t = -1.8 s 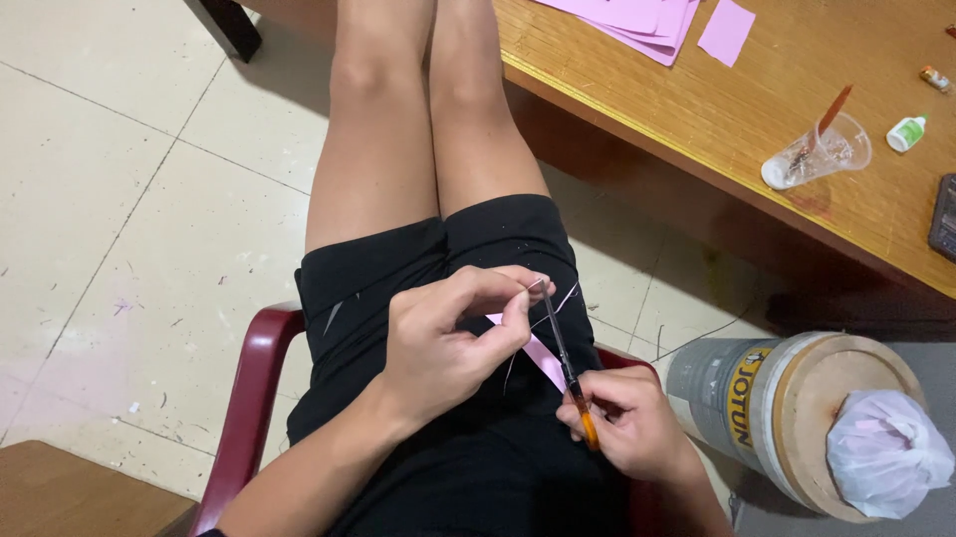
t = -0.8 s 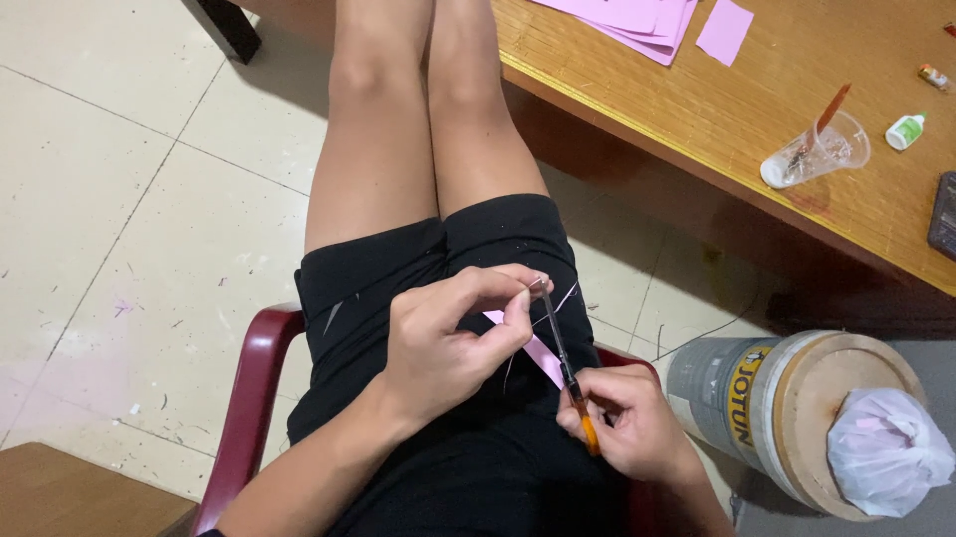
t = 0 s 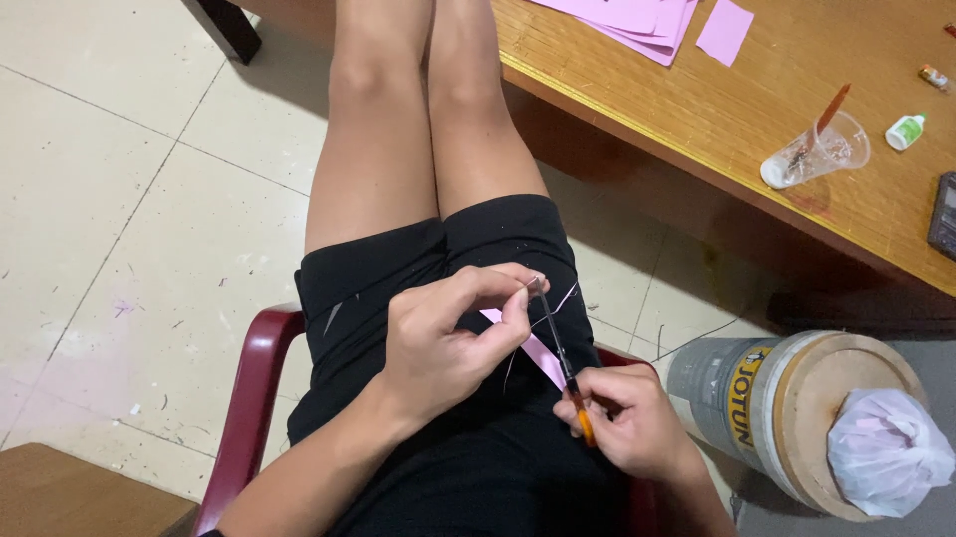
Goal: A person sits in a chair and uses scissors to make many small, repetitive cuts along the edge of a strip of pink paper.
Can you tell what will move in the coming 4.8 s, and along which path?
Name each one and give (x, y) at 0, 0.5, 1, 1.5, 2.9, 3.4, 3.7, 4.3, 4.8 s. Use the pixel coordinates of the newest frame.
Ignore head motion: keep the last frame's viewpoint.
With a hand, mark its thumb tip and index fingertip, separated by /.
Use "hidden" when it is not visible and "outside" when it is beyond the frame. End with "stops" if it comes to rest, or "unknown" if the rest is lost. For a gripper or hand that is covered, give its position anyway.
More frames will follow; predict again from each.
right hand: (571, 397)/(593, 420) (577, 399)/(597, 426) (552, 406)/(578, 425) (573, 399)/(600, 425) (561, 401)/(586, 424) (568, 400)/(612, 420) (584, 400)/(609, 421) (572, 400)/(612, 423) (557, 406)/(601, 423)

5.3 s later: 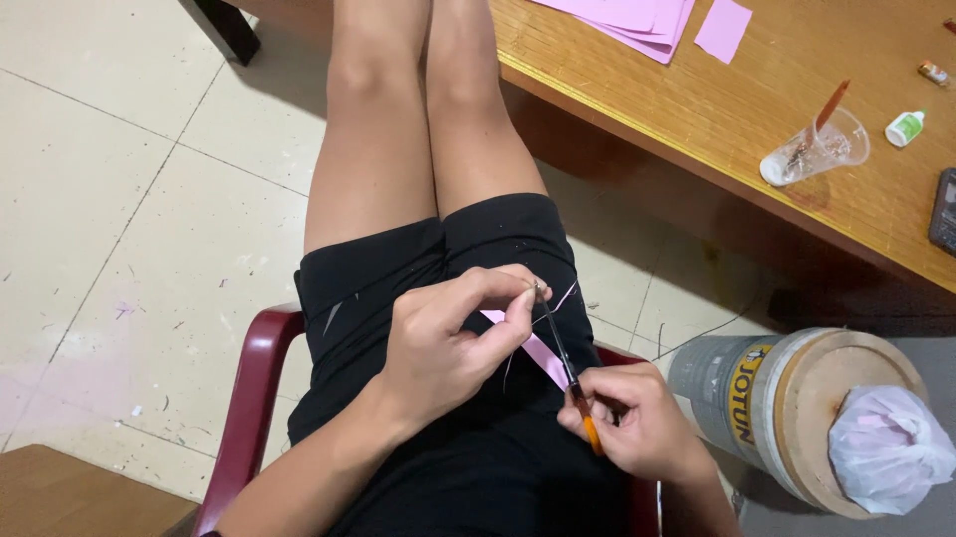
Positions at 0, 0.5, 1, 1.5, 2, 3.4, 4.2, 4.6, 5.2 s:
orange-handled scissors: (574, 383) (575, 381) (574, 383) (577, 382) (578, 384) (578, 380) (582, 371) (625, 310) (640, 281)
left hand: (524, 293)/(527, 297) (522, 293)/(525, 297) (522, 293)/(527, 298) (526, 296)/(531, 297) (527, 295)/(529, 299) (528, 296)/(531, 299) (535, 292)/(543, 284) (119, 98)/(144, 127) (489, 227)/(493, 223)
right hand: (561, 406)/(580, 425) (560, 403)/(611, 420) (558, 404)/(608, 423) (564, 405)/(618, 420) (562, 406)/(615, 421) (562, 407)/(615, 422) (565, 408)/(578, 425) (600, 343)/(601, 364) (609, 306)/(608, 307)

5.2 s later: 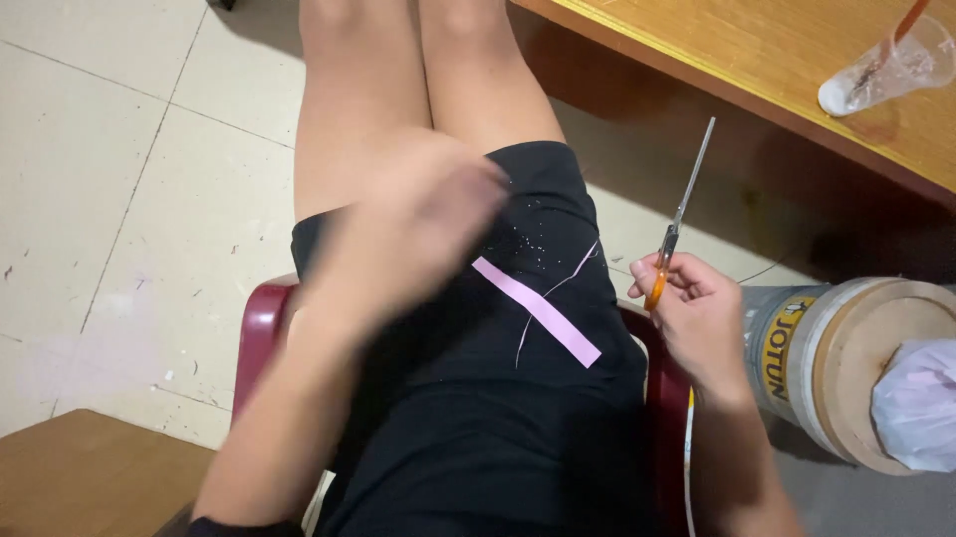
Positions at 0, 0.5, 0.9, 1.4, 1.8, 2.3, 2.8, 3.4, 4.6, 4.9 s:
orange-handled scissors: (671, 239) (672, 249) (627, 241) (621, 237) (632, 238) (644, 240) (617, 240) (666, 245) (710, 236) (708, 239)
left hand: (490, 189)/(496, 182) (578, 261)/(582, 249) (584, 262)/(572, 273) (575, 269)/(576, 265) (572, 273)/(577, 267) (573, 271)/(577, 266) (575, 270)/(580, 263) (618, 280)/(638, 271) (603, 277)/(586, 298) (640, 313)/(645, 293)
right hand: (635, 269)/(633, 269) (637, 275)/(638, 278) (600, 270)/(602, 257) (594, 266)/(597, 265) (602, 267)/(604, 264) (610, 264)/(614, 265) (594, 267)/(597, 260) (614, 280)/(619, 284) (663, 279)/(654, 285) (662, 283)/(647, 284)

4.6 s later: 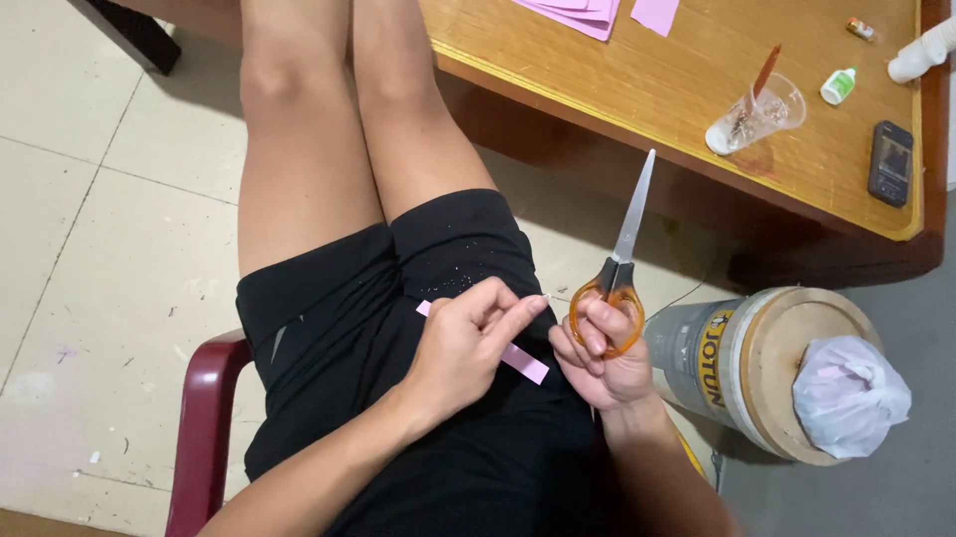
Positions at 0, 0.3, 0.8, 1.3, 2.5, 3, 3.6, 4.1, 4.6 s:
orange-handled scissors: (620, 261) (622, 263) (615, 275) (608, 275) (619, 273) (631, 268) (534, 362) stops
thin pink paper sliver: hidden hidden (550, 302) (543, 306) (550, 315) (514, 306) (463, 293) stops
left hand: (535, 303)/(522, 324) (566, 331)/(569, 313) (562, 329)/(564, 318) (543, 319)/(546, 322) (549, 332)/(555, 327) (526, 309)/(530, 301) (463, 300)/(447, 304) (464, 307)/(447, 314) (463, 305)/(448, 316)
right hand: (588, 301)/(580, 307) (590, 305)/(577, 307) (562, 306)/(559, 300) (554, 303)/(553, 301) (569, 303)/(563, 300) (581, 294)/(574, 303) (522, 404)/(528, 414) (528, 398)/(537, 417) (525, 400)/(543, 420)

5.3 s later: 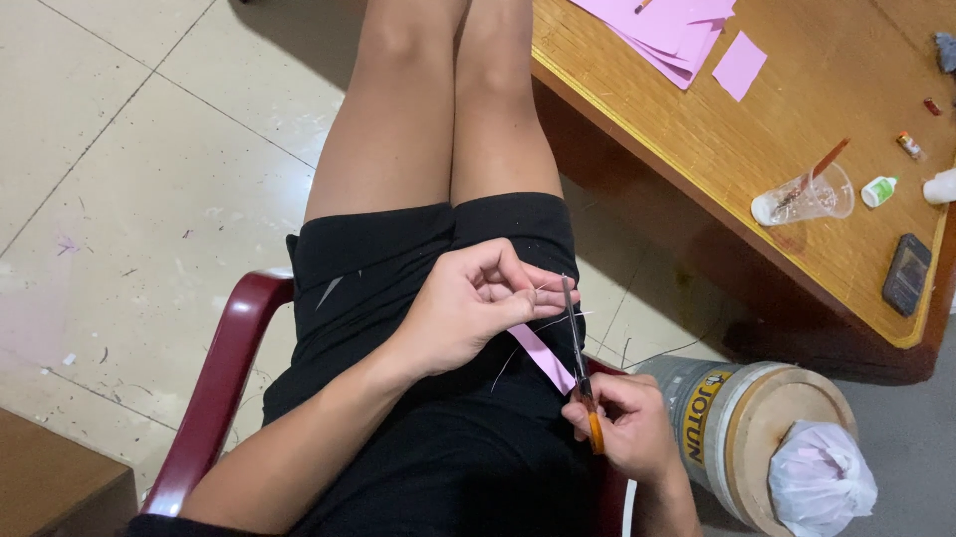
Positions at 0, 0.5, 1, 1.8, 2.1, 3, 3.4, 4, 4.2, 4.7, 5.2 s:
right hand: (561, 404)/(589, 431) (559, 404)/(586, 430) (559, 407)/(584, 431) (557, 403)/(596, 434) (558, 401)/(594, 435) (557, 407)/(596, 430) (558, 404)/(593, 434) (556, 408)/(600, 429) (554, 406)/(609, 426) (556, 402)/(600, 434) (556, 410)/(610, 427)

